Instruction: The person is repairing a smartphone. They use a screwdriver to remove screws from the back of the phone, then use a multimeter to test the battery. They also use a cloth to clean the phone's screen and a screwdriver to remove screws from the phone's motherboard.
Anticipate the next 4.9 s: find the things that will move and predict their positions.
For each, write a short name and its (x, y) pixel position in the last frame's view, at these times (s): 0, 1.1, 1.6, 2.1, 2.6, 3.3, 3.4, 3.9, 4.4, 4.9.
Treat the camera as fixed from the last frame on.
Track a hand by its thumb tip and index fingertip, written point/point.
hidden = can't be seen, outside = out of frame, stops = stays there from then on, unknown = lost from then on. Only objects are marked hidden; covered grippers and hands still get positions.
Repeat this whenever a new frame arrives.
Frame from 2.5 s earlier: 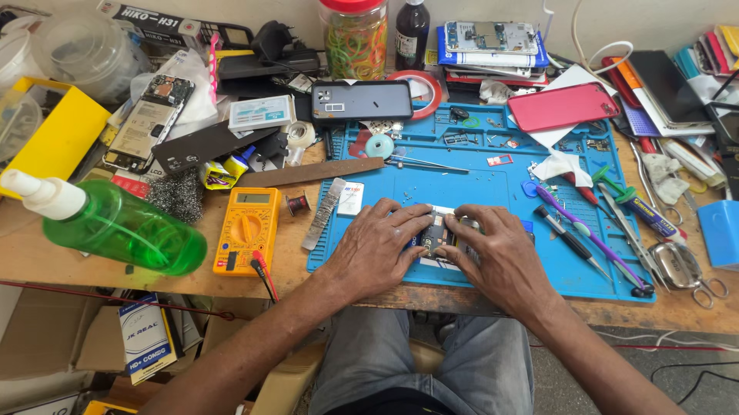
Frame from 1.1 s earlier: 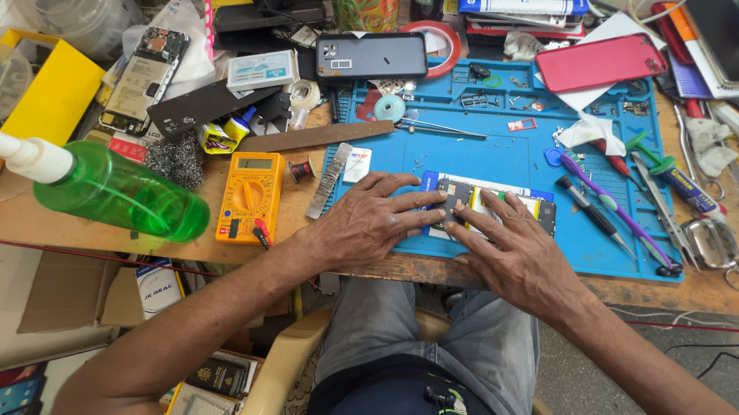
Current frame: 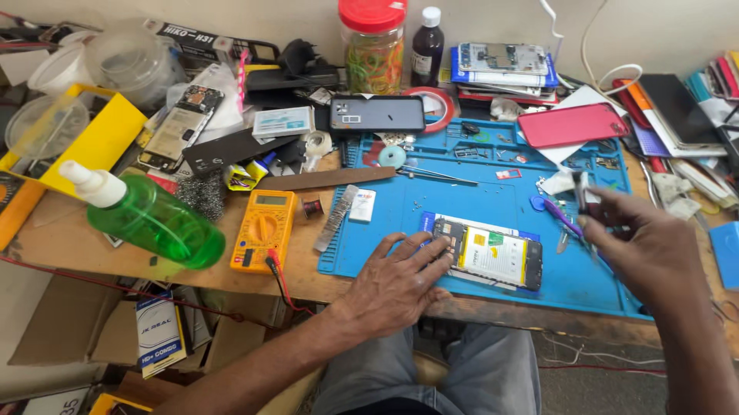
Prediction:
smartphone with open back and exposed battery: (486, 255) (487, 243) (489, 243) (492, 243) (490, 243) (485, 242) (486, 240) (485, 237) (485, 233) (481, 233)
black and silver precision screwdriver: (583, 207) (497, 181) (491, 188) (491, 190) (495, 189) (488, 196) (489, 195) (486, 197) (467, 189) (460, 188)
left hand: (444, 296)/(450, 257) (454, 298)/(453, 249) (456, 301)/(455, 253) (458, 302)/(457, 253) (458, 302)/(455, 255) (458, 301)/(453, 255) (458, 299)/(453, 254) (460, 299)/(453, 252) (458, 293)/(453, 247) (453, 292)/(452, 243)
right hand: (581, 226)/(591, 191) (487, 179)/(524, 141) (486, 185)/(522, 145) (485, 186)/(520, 145) (488, 189)/(525, 146) (475, 200)/(510, 152) (476, 200)/(511, 152) (475, 200)/(507, 152) (450, 185)/(452, 141) (444, 191)/(439, 145)

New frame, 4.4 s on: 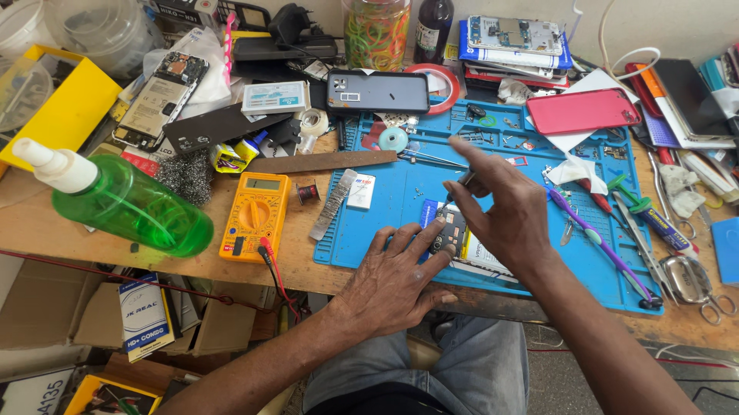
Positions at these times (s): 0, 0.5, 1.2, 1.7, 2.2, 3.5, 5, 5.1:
black and silver precision screwdriver: (464, 184) (456, 182) (448, 177) (452, 175) (488, 156) (497, 212) (487, 215) (487, 215)
left hand: (451, 300)/(448, 251) (446, 299)/(447, 247) (441, 297)/(443, 244) (439, 296)/(445, 245) (435, 298)/(440, 241) (432, 224)/(431, 206) (437, 237)/(427, 202) (437, 237)/(428, 204)
right hand: (448, 187)/(453, 141) (442, 195)/(439, 145) (435, 186)/(442, 140) (434, 185)/(439, 139) (474, 156)/(519, 102) (483, 208)/(522, 173) (471, 216)/(509, 181) (471, 217)/(509, 182)

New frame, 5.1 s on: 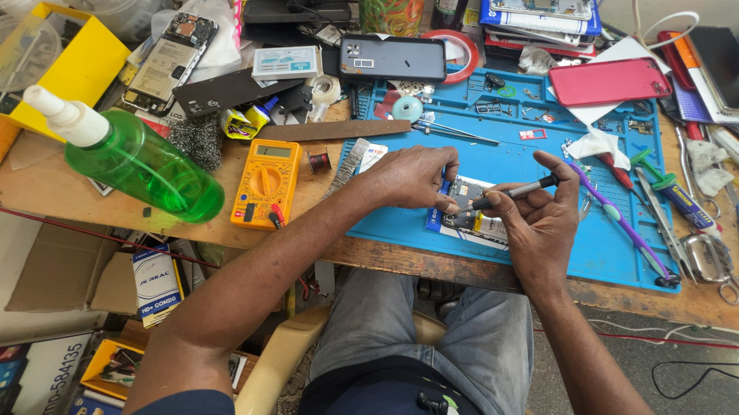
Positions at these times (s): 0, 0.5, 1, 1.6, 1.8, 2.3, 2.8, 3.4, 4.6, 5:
black and silver precision screwdriver: (510, 194) (509, 198) (462, 192) (464, 184) (466, 186) (463, 182) (457, 180) (598, 160) (576, 168) (542, 121)
left hand: (455, 217)/(445, 182) (457, 219)/(447, 182) (456, 216)/(459, 172) (452, 207)/(448, 170) (456, 208)/(451, 167) (457, 203)/(459, 169) (447, 207)/(445, 177) (447, 210)/(456, 176) (435, 228)/(454, 194) (434, 223)/(449, 196)
right hand: (493, 196)/(536, 158) (491, 199)/(535, 160) (446, 202)/(450, 154) (447, 196)/(451, 152) (449, 196)/(451, 150) (450, 197)/(446, 145) (450, 197)/(454, 144) (568, 167)/(654, 101) (574, 186)/(585, 143) (536, 132)/(558, 92)

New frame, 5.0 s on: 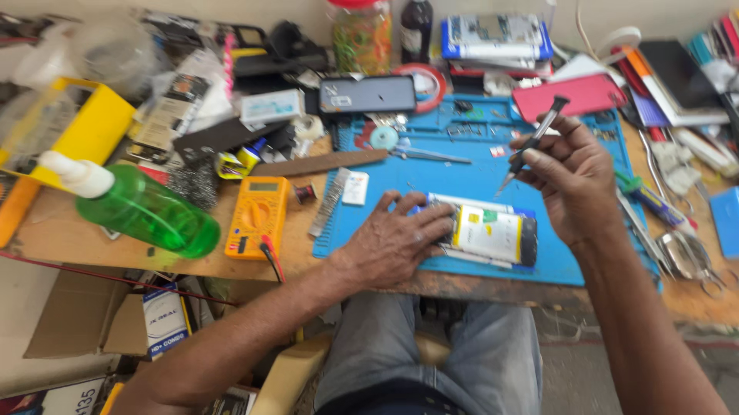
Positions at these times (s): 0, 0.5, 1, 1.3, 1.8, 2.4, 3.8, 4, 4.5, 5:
smartphone with open back and exposed battery: (482, 232) (467, 225) (467, 225) (473, 229) (483, 231) (483, 233) (480, 239) (479, 241) (478, 239) (471, 243)
black and silver precision screwdriver: (531, 144) (436, 143) (438, 152) (466, 146) (513, 190) (512, 192) (483, 204) (482, 201) (469, 202) (472, 201)
left hand: (437, 253)/(449, 224) (446, 259)/(444, 217) (445, 260)/(445, 219) (444, 259)/(447, 222) (442, 263)/(454, 231) (444, 264)/(454, 233) (443, 271)/(453, 237) (445, 272)/(454, 238) (443, 272)/(451, 238) (438, 274)/(446, 239)
right hand: (526, 156)/(543, 116) (431, 150)/(456, 95) (434, 159)/(453, 102) (461, 149)/(494, 94) (502, 191)/(542, 145) (504, 194)/(543, 149) (467, 209)/(478, 165) (464, 207)/(477, 164) (455, 214)/(457, 167) (455, 213)/(464, 166)

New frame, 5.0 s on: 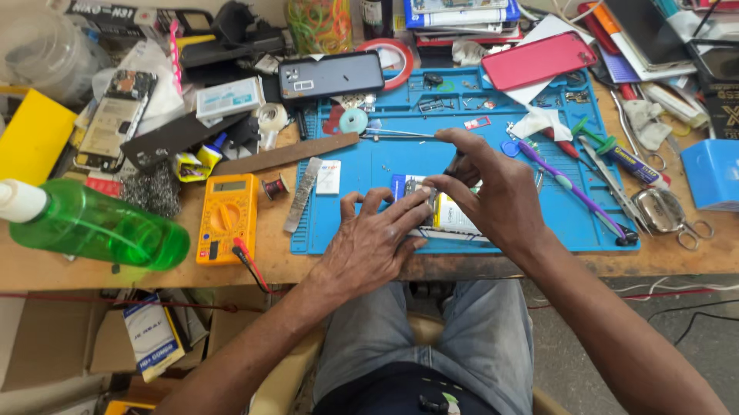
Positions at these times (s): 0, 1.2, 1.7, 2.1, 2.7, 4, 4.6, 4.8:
smartphone with open back and exposed battery: (454, 211) (445, 188) (448, 78) (427, 82) (423, 94) stops
black and silver precision screwdriver: (451, 168) (577, 197) stops
left hand: (424, 245)/(429, 210) (405, 189)/(409, 168) (396, 55)/(463, 42) (424, 56)/(430, 47) (417, 68)/(426, 57) (418, 63)/(433, 56) (378, 52)/(448, 55) (382, 54)/(439, 52)
right hand: (435, 183)/(440, 134) (480, 202)/(477, 182) (464, 97)/(450, 92) (437, 105)/(439, 94) (448, 91)/(445, 86) (460, 108)/(446, 100) (449, 117)/(437, 105) (447, 126)/(441, 107)

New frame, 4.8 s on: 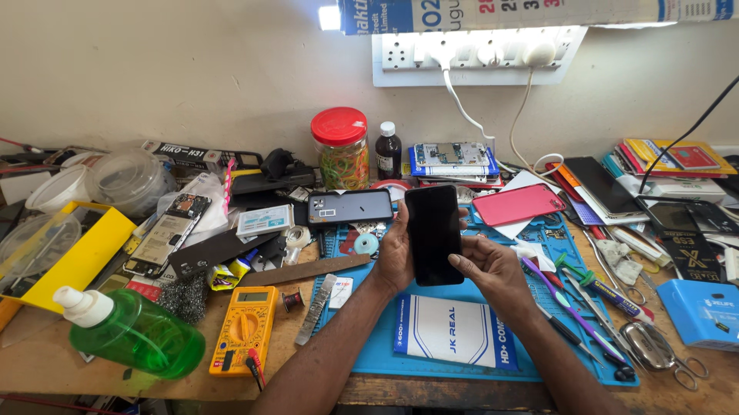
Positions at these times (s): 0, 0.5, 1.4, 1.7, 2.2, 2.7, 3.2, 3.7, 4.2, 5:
smartphone with open back and exposed battery: (435, 235) (438, 245) (456, 255) (454, 256) (456, 258) (463, 245) (460, 237) (458, 237) (444, 246) (484, 243)
left hand: (400, 202)/(446, 203) (433, 220)/(429, 210) (456, 260)/(456, 248) (456, 263)/(458, 250) (458, 263)/(459, 250) (432, 214)/(437, 198) (447, 231)/(455, 219) (442, 220)/(456, 222) (448, 229)/(444, 221) (455, 250)/(460, 248)
right hand: (454, 261)/(448, 243) (456, 264)/(459, 242) (473, 262)/(471, 253) (471, 264)/(471, 256) (471, 264)/(470, 256) (481, 252)/(479, 239) (477, 253)/(472, 239) (471, 258)/(466, 243) (457, 271)/(454, 255) (517, 248)/(509, 237)

